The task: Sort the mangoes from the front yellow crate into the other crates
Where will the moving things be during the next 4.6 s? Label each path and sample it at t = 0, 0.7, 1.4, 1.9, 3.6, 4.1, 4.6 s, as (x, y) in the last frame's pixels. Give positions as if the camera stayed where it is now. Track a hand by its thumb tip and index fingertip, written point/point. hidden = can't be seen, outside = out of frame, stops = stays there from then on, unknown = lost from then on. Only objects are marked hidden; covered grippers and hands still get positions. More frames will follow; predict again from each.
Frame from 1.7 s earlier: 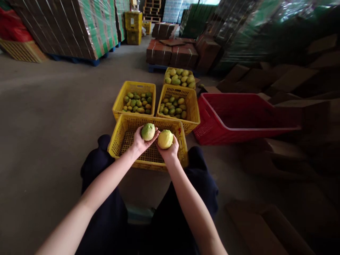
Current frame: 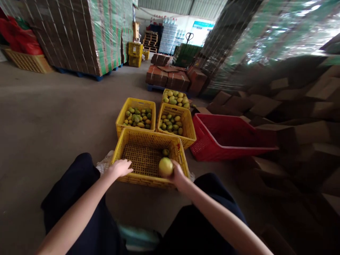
round yellow mango: (166, 167) (171, 118) stops
mottled green mango: (166, 152) (166, 152) hidden hidden (200, 149) (182, 146) (172, 160)
pale yellow-green mango: hidden (165, 180) (165, 180) (165, 180) hidden (146, 143) (141, 149)
left hand: (132, 169)/(131, 166) (128, 175)/(127, 170) (126, 182)/(128, 175) (127, 181)/(128, 174) unknown
right hand: (168, 160)/(166, 164) (167, 166)/(167, 165) (164, 157)/(164, 152) (160, 165)/(162, 156) (203, 144)/(201, 145) (185, 142)/(179, 143) (172, 153)/(170, 152)

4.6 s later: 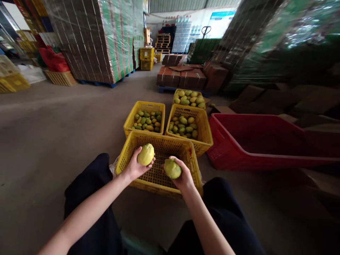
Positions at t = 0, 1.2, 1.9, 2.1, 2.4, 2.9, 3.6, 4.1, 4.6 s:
mottled green mango: (172, 169) (169, 165) (170, 165) (172, 165) (172, 164) (174, 162) (177, 161) (170, 160) (167, 162)
left hand: (144, 148)/(151, 152) (141, 147)/(147, 149) (138, 146)/(144, 148) (138, 146)/(144, 149) (138, 146)/(143, 148) (138, 146)/(144, 149) (139, 146)/(144, 149) (137, 144)/(143, 145) (142, 141)/(146, 143)
right hand: (174, 160)/(173, 159) (169, 155)/(167, 155) (170, 157)/(169, 155) (173, 158)/(171, 155) (176, 159)/(174, 157) (177, 156)/(174, 155) (180, 153)/(173, 153) (174, 150)/(169, 151) (170, 157)/(169, 153)

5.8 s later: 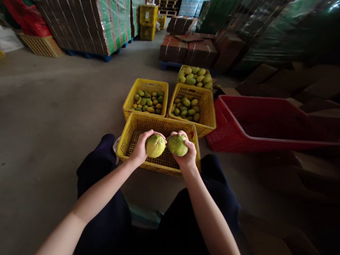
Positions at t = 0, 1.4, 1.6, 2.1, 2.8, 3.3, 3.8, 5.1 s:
pale yellow-green mango: (155, 146) (150, 141) (149, 141) (149, 141) (149, 141) (149, 141) (146, 137) (149, 139)
left hand: (153, 130)/(163, 139) (144, 134)/(154, 133) (144, 134)/(155, 133) (144, 134)/(154, 133) (144, 133)/(153, 132) (144, 134)/(154, 133) (141, 131)/(150, 129) (145, 134)/(152, 132)
right hand: (184, 141)/(180, 135) (180, 133)/(171, 133) (180, 133)/(170, 133) (181, 134)/(171, 135) (178, 134)/(170, 136) (180, 134)/(169, 134) (179, 134)/(171, 132) (178, 135)/(169, 136)

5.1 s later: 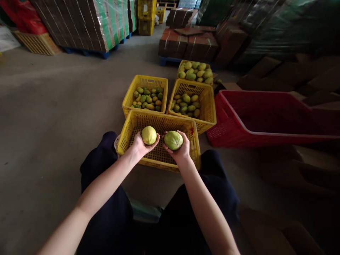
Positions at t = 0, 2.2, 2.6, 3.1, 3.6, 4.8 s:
mottled green mango: (173, 140) (138, 164) (166, 140) (172, 141) (170, 139) (169, 144)
pale yellow-green mango: (149, 135) hidden (144, 134) (150, 138) (149, 135) (136, 132)
right hand: (177, 131)/(169, 132) (128, 168)/(132, 170) (170, 134)/(165, 130) (162, 147)/(173, 132) (164, 145)/(169, 130) (173, 137)/(171, 135)

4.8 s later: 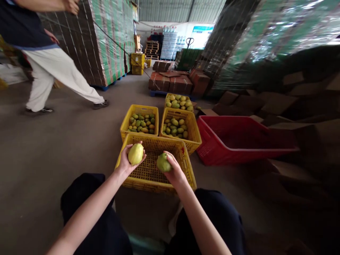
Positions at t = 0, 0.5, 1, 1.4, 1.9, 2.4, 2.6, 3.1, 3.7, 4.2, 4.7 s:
mottled green mango: (164, 163) (175, 170) (169, 165) (167, 164) (158, 155) (149, 147) (140, 141) (145, 154) (144, 156) (148, 155) (147, 156)
pale yellow-green mango: (136, 154) (143, 162) (145, 156) (144, 157) (150, 160) (143, 165) (154, 158) (159, 159) (157, 163) (161, 158) (160, 164)
left hand: (134, 147)/(140, 143) (142, 155)/(148, 155) (143, 153)/(148, 150) (142, 150)/(147, 148) (147, 151)/(155, 147) (142, 142)/(150, 142) (134, 135)/(140, 135) (141, 142)/(151, 148) (140, 144)/(146, 148) (143, 149)/(147, 149) (142, 149)/(148, 148)
right hand: (167, 157)/(165, 155) (176, 160)/(174, 164) (171, 156)/(167, 160) (173, 155)/(168, 157) (153, 157)/(156, 147) (139, 171)/(144, 155) (148, 165)/(156, 150) (150, 164)/(156, 150) (149, 167)/(153, 155) (163, 154)/(163, 152) (159, 154)/(157, 157)

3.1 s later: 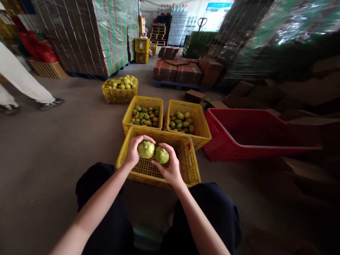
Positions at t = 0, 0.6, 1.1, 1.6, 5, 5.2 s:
pale yellow-green mango: (161, 155) (160, 159) (165, 154) (163, 159) hidden (185, 149)
left hand: (142, 136)/(153, 143) (141, 138)/(148, 143) (145, 143)/(149, 143) (144, 143)/(150, 142) (143, 140)/(147, 138) (143, 140)/(146, 137)
right hand: (152, 160)/(159, 145) (151, 162)/(155, 150) (166, 149)/(167, 146) (163, 149)/(160, 152) unknown

